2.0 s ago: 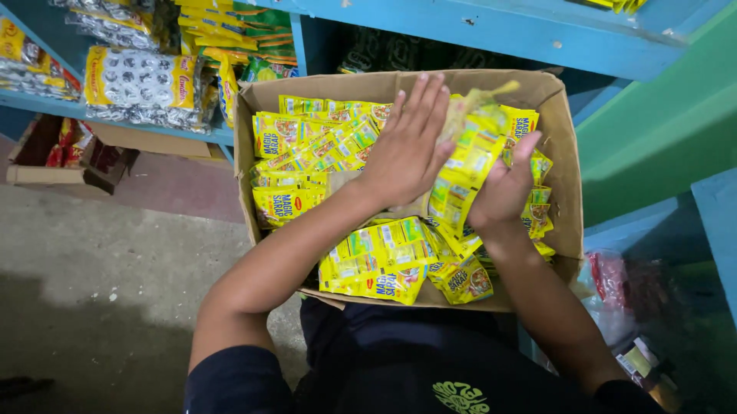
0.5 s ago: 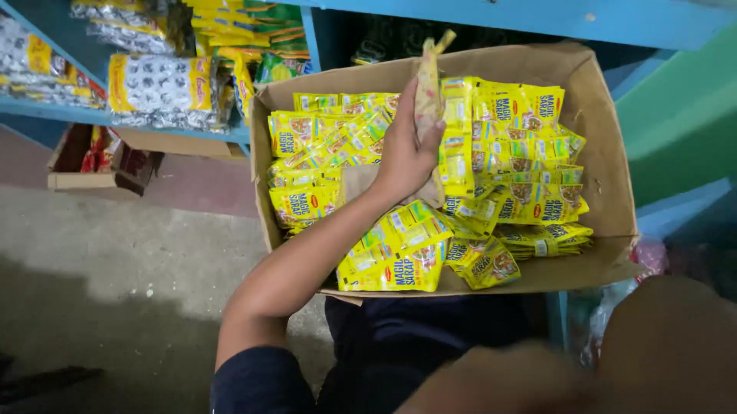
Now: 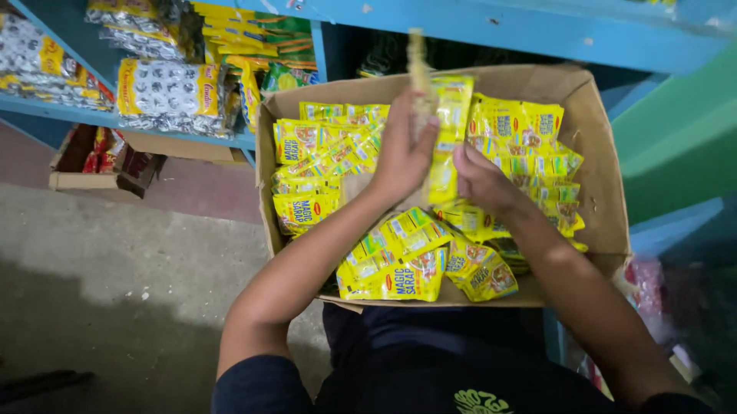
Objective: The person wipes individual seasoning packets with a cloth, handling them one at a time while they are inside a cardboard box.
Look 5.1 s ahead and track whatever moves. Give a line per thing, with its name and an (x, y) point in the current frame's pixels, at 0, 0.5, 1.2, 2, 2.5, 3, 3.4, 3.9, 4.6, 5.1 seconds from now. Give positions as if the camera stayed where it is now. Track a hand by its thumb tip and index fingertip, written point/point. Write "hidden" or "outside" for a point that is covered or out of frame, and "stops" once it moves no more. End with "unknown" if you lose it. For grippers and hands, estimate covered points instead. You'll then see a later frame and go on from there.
beige and yellow cloth: (419, 129) (440, 157) (460, 156) (429, 180) (419, 137) (440, 178) (462, 186) (456, 177) stops
strip of yellow seasoning packets: (447, 152) (484, 150) (492, 179) (506, 152) (481, 175) (490, 194) (488, 203) (488, 200) (481, 199) (476, 209)
left hand: (438, 124)/(424, 90) (496, 205)/(506, 145) (495, 177)/(503, 120) (479, 152)/(475, 152) (451, 124)/(453, 97) (528, 212)/(525, 156) (539, 252)/(550, 177) (534, 225)/(543, 161) (538, 233)/(553, 163) (534, 243)/(550, 169)
right hand: (469, 152)/(450, 135) (529, 121)/(493, 94) (577, 139)/(509, 105) (535, 150)/(490, 124) (538, 128)/(486, 115) (570, 137)/(499, 111) (594, 134)/(505, 103) (602, 137)/(515, 97) (598, 141)/(506, 104) (598, 144)/(529, 106)

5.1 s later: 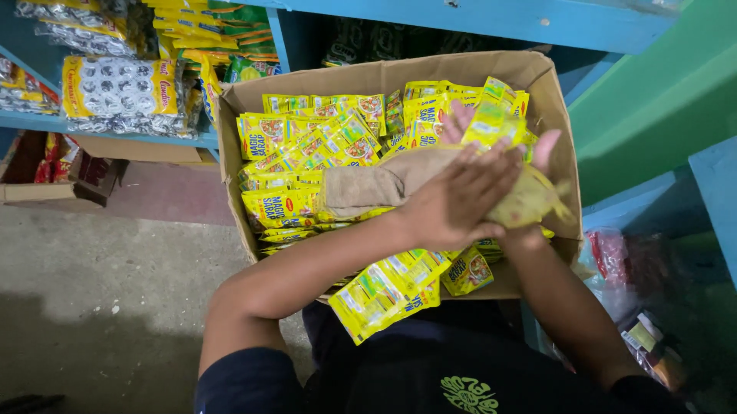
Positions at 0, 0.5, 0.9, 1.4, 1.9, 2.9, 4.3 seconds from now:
strip of yellow seasoning packets: (451, 205) (451, 209) (457, 216) (459, 217) (452, 222) (446, 221) (447, 215)
left hand: (508, 236)/(521, 163) (508, 225)/(521, 161) (493, 206)/(503, 145) (497, 200)/(506, 142) (494, 193)/(513, 150) (490, 205)/(497, 169) (479, 188)/(482, 124)
right hand: (564, 137)/(498, 102) (557, 132)/(470, 107) (576, 135)/(492, 93) (574, 136)/(498, 95) (561, 136)/(489, 108) (523, 135)/(474, 122) (560, 139)/(478, 105)

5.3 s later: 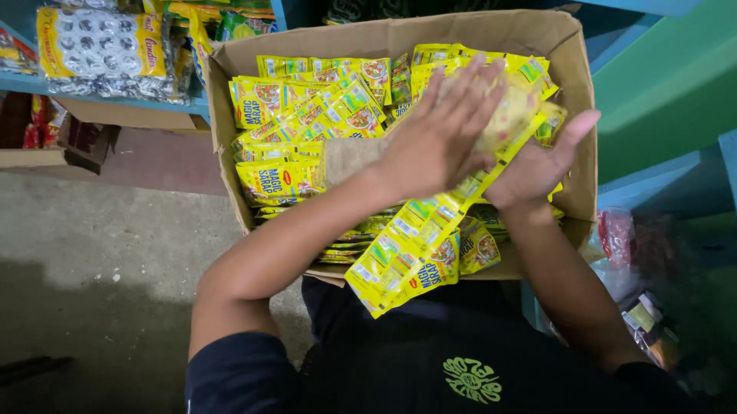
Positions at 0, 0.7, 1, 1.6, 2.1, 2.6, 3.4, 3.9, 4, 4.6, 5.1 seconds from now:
beige and yellow cloth: (428, 136) (418, 136) (437, 130) (395, 123) (432, 127) (435, 130) (439, 143) (431, 132) (427, 133) (433, 129) (447, 139)
strip of yellow seasoning packets: (455, 190) (451, 192) (448, 191) (459, 169) (466, 175) (465, 180) (464, 179) (469, 173) (465, 176) (464, 176) (471, 181)
left hand: (495, 162)/(501, 84) (502, 187)/(516, 121) (481, 161)/(493, 82) (439, 130)/(446, 91) (488, 146)/(498, 96) (492, 166)/(502, 120) (493, 193)/(514, 139) (478, 161)/(483, 107) (471, 163)/(480, 113) (472, 148)/(479, 108) (485, 164)/(497, 118)
right hand: (589, 121)/(503, 71) (513, 122)/(493, 87) (520, 110)/(489, 89) (585, 103)/(494, 68) (557, 126)/(490, 82) (562, 115)/(488, 88) (563, 114)/(479, 89) (560, 96)/(506, 61) (558, 97)/(507, 62) (537, 112)/(483, 82) (555, 105)/(485, 82)

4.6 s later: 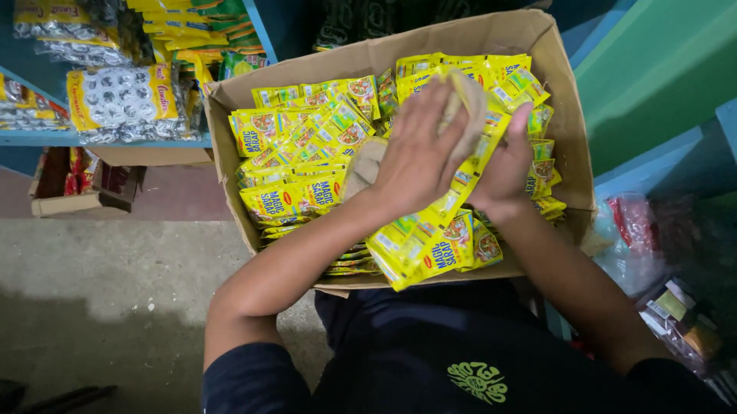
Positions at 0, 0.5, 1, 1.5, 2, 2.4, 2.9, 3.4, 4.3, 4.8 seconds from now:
beige and yellow cloth: (426, 136) (442, 145) (442, 151) (439, 155) (437, 160) (434, 167) (434, 170) (431, 172) (435, 168) (435, 163)
left hand: (467, 151)/(469, 111) (483, 165)/(491, 118) (477, 179)/(489, 137) (478, 183)/(494, 132) (473, 182)/(495, 141) (471, 193)/(501, 158) (474, 193)/(501, 154) (472, 197)/(497, 155) (497, 210)/(507, 148) (493, 209)/(501, 149)
right hand: (534, 107)/(476, 84) (547, 99)/(471, 86) (535, 96)/(457, 79) (540, 98)/(462, 77) (537, 100)/(465, 98) (550, 96)/(471, 71) (550, 98)/(473, 70) (553, 100)/(475, 70) (559, 101)/(477, 78) (556, 98)/(467, 78)

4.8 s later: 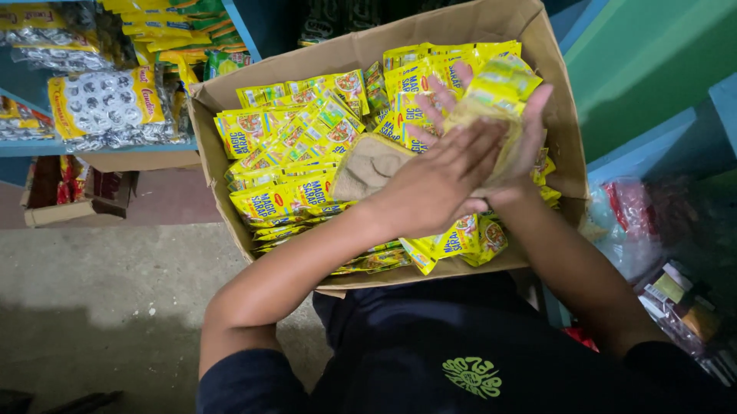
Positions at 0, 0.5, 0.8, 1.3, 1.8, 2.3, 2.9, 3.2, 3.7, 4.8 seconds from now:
beige and yellow cloth: (428, 156) (418, 127) (416, 133) (406, 121) (419, 152) (416, 140) (411, 142) (420, 133) stops
strip of yellow seasoning packets: (468, 170) (453, 166) (473, 162) (454, 153) (462, 162) (470, 160) (466, 164) (460, 165) (460, 166) (468, 165)
left hand: (488, 202)/(495, 140) (448, 113)/(449, 83) (419, 97)/(429, 99) (440, 115)/(427, 89) (487, 183)/(479, 122) (471, 158)/(468, 103) (453, 158)/(464, 112) (456, 141)/(471, 102) (453, 137)/(469, 100) (458, 148)/(472, 99)
right hand: (550, 86)/(459, 68) (491, 110)/(437, 106) (549, 79)/(476, 55) (532, 96)/(454, 89) (524, 93)/(439, 80) (553, 97)/(472, 59) (554, 98)/(461, 66) (536, 105)/(470, 72) (532, 114)/(466, 84) (552, 102)/(480, 68)

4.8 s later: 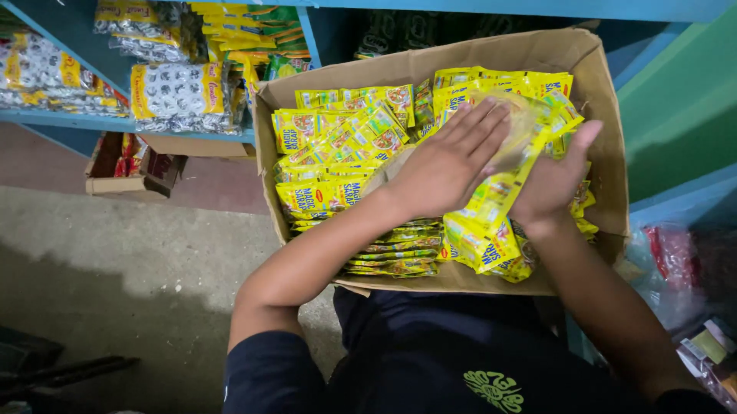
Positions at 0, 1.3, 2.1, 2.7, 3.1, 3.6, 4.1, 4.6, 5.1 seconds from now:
beige and yellow cloth: (461, 149) (464, 174) (456, 157) (456, 160) (443, 175) (449, 152) (450, 149) (452, 156) (453, 162)
strip of yellow seasoning packets: (502, 186) (501, 182) (498, 186) (504, 189) (519, 182) (497, 179) (497, 183) (497, 185) (493, 187)
left hand: (494, 168)/(513, 123) (503, 196)/(529, 167) (483, 171)/(507, 137) (492, 179)/(511, 133) (490, 202)/(509, 151) (483, 179)/(498, 136) (499, 180)/(500, 123) (505, 183)/(507, 128) (508, 192)/(509, 135)
right hand: (594, 132)/(524, 94) (586, 119)/(478, 102) (593, 126)/(500, 93) (611, 125)/(523, 84) (631, 120)/(518, 81) (555, 129)/(485, 104) (574, 130)/(500, 97) (575, 127)/(491, 97) (562, 130)/(485, 101)

